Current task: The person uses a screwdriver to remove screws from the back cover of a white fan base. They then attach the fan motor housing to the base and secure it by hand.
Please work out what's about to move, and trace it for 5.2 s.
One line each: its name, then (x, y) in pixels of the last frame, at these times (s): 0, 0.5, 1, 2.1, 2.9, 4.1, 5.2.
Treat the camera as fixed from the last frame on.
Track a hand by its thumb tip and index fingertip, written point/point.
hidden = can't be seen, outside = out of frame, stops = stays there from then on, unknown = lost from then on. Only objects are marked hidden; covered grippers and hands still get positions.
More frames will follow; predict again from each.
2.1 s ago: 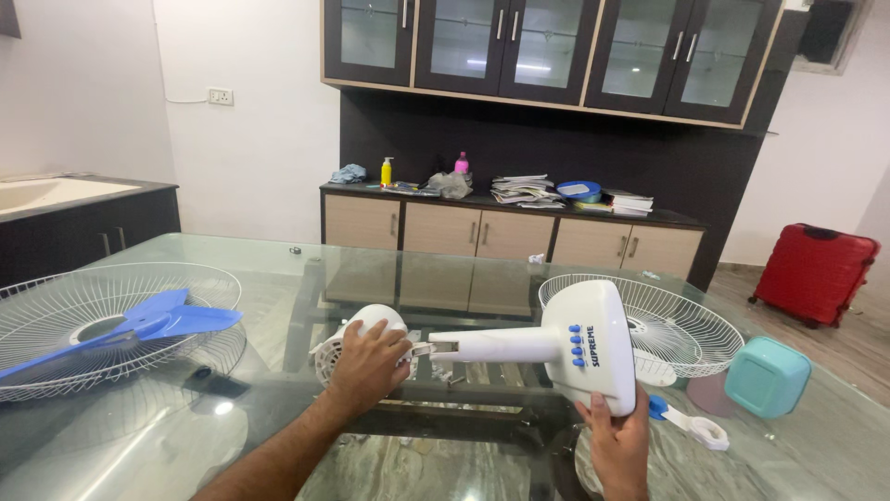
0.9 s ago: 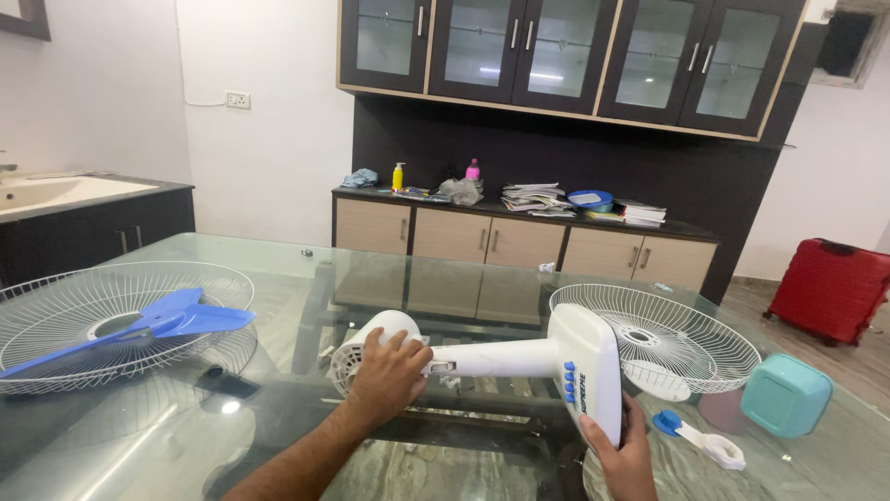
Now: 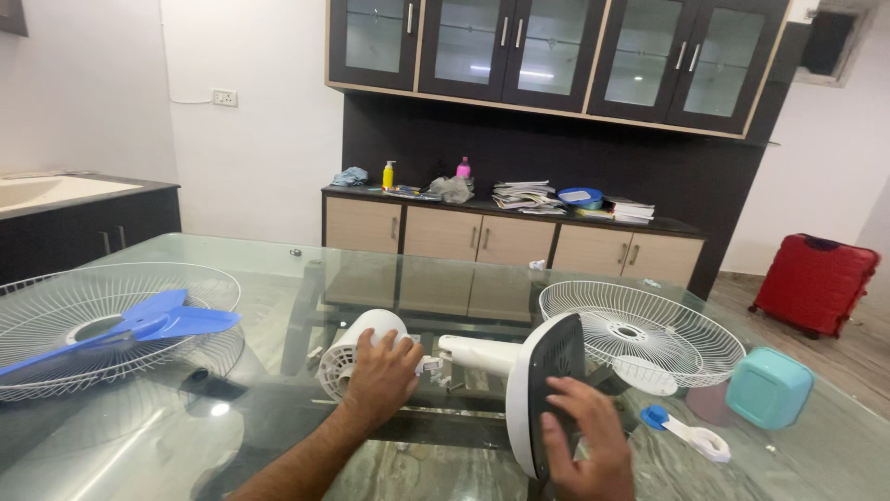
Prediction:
white fan base with stand: (526, 383) (530, 382) (530, 382) (530, 382) (572, 374) (560, 370) (567, 367)
white fan motor housing: (362, 349) (360, 351) (360, 353) (363, 352) (363, 349) (365, 351) (377, 383)
left hand: (413, 377)/(414, 354) (413, 377)/(413, 351) (412, 375)/(411, 350) (416, 376)/(415, 348) (420, 370)/(424, 347) (433, 382)/(428, 365) (426, 379)/(409, 321)
right hand: (560, 417)/(568, 400) outside/(759, 484) (619, 406)/(651, 409) (487, 353)/(486, 365) (523, 346)/(511, 360) (507, 348)/(497, 361) (518, 354)/(503, 365)

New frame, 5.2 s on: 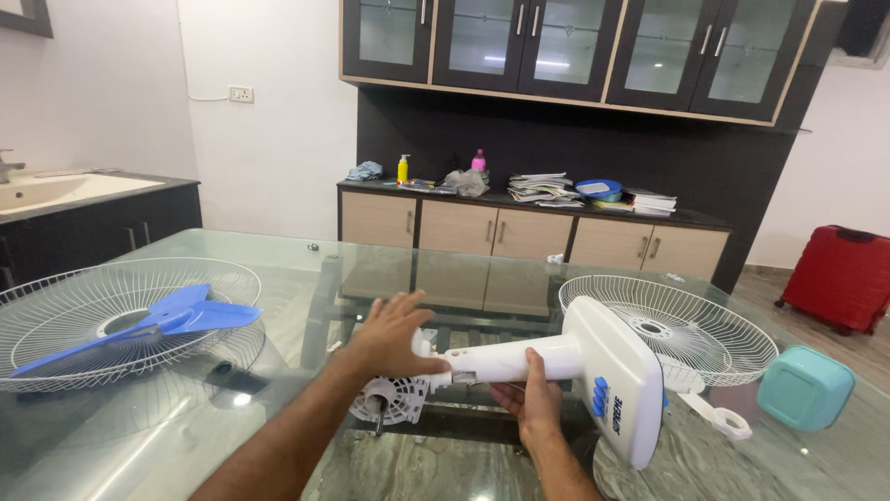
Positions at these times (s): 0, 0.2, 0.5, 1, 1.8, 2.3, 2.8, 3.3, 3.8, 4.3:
small metal screw: hidden hidden hidden hidden hidden hidden hidden hidden (471, 371) (450, 354)
left hand: (439, 377)/(423, 318) (442, 400)/(442, 362) (434, 397)/(442, 362) (436, 395)/(446, 358) stops
right hand: (532, 353)/(517, 364) (530, 353)/(515, 364) (532, 352)/(520, 361) (530, 352)/(516, 361) (530, 353)/(512, 365) (546, 370)/(519, 382) (479, 414)/(459, 398) (479, 418)/(468, 413) (465, 377)/(461, 370) (450, 339)/(453, 338)

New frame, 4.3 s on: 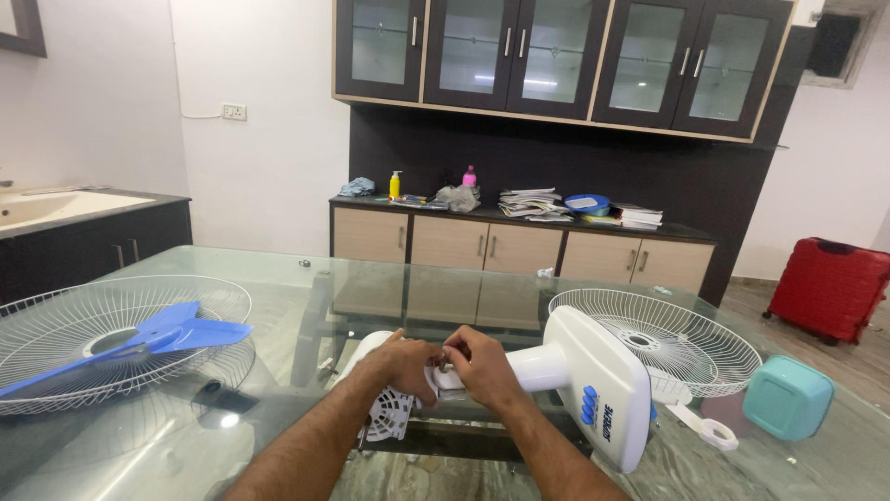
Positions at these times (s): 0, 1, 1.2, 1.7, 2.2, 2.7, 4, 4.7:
left hand: (428, 408)/(436, 364) (429, 410)/(435, 367) (428, 410)/(436, 365) (428, 410)/(440, 365) (429, 410)/(438, 368) (430, 404)/(440, 362) (453, 386)/(448, 358) (330, 385)/(337, 356)
right hand: (445, 349)/(447, 347) (445, 373)/(448, 362) (461, 404)/(447, 359) (459, 404)/(444, 365) (455, 402)/(445, 361) (465, 390)/(467, 349) (510, 401)/(523, 397) (510, 398)/(521, 392)

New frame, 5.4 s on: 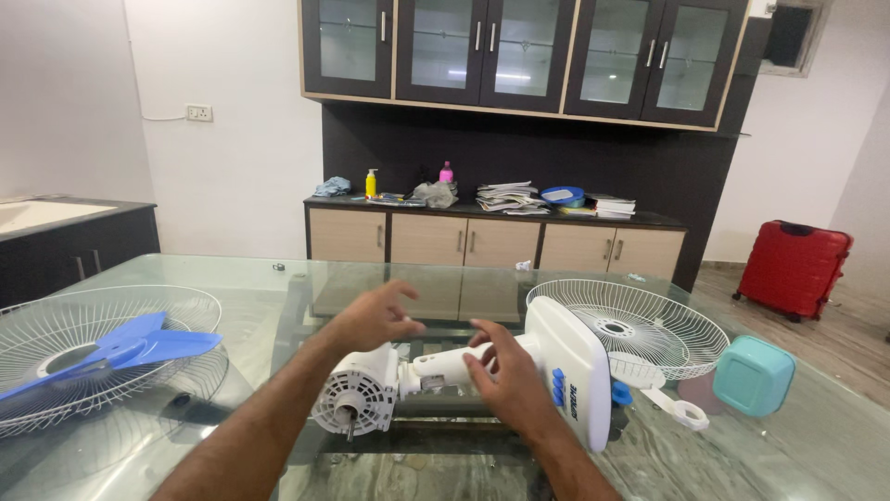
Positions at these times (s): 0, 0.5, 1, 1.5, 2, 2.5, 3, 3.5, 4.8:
white fan motor housing: (359, 390) (372, 380) (374, 368) (370, 371) (364, 377) (358, 377) (361, 374) (369, 373) (371, 380)
bolt with white plastic knob: hidden hidden (458, 332) (455, 330) (472, 323) (465, 327) (465, 324) (463, 321) (438, 341)
left hand: (414, 324)/(408, 297) (435, 363)/(442, 327) (431, 395)/(432, 359) (425, 387)/(424, 353) (420, 394)/(422, 360) (411, 396)/(414, 364) (414, 392)/(413, 358) (424, 393)/(426, 358) (424, 399)/(423, 365)
right hand: (468, 361)/(472, 332) (449, 348)/(448, 329) (452, 341)/(462, 329) (450, 338)/(461, 327) (467, 326)/(475, 317) (461, 332)/(471, 324) (463, 330)/(471, 322) (454, 328)/(464, 320) (440, 346)/(446, 341)

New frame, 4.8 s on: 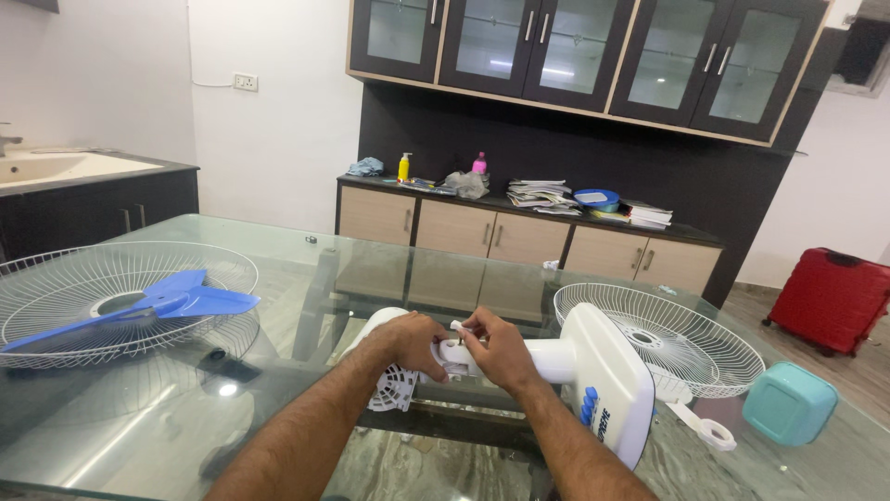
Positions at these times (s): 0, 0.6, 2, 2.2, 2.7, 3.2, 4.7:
right hand: (460, 333)/(466, 328) (475, 340)/(458, 327) (478, 326)/(469, 316) (475, 336)/(462, 316) (482, 325)/(480, 315) (482, 320)/(477, 306) (480, 341)/(462, 322)

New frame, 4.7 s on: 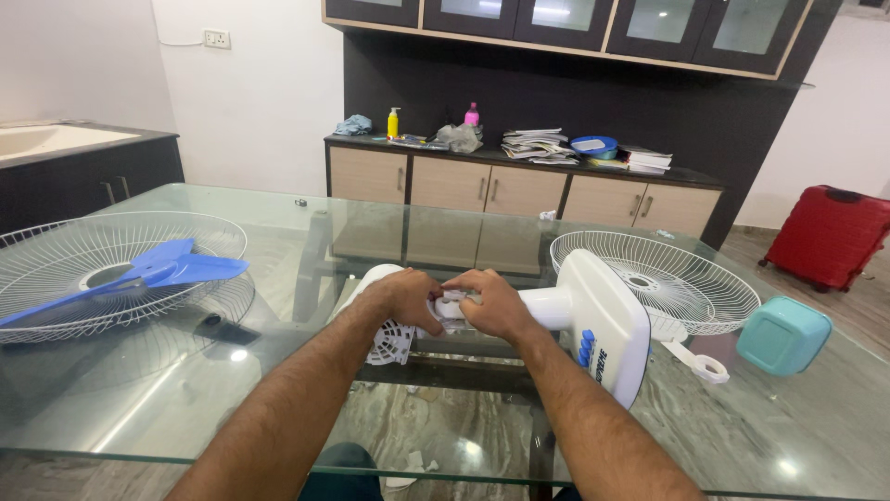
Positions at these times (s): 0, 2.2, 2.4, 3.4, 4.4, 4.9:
white fan base with stand: (577, 317) (569, 322) (568, 298) (576, 317) stops

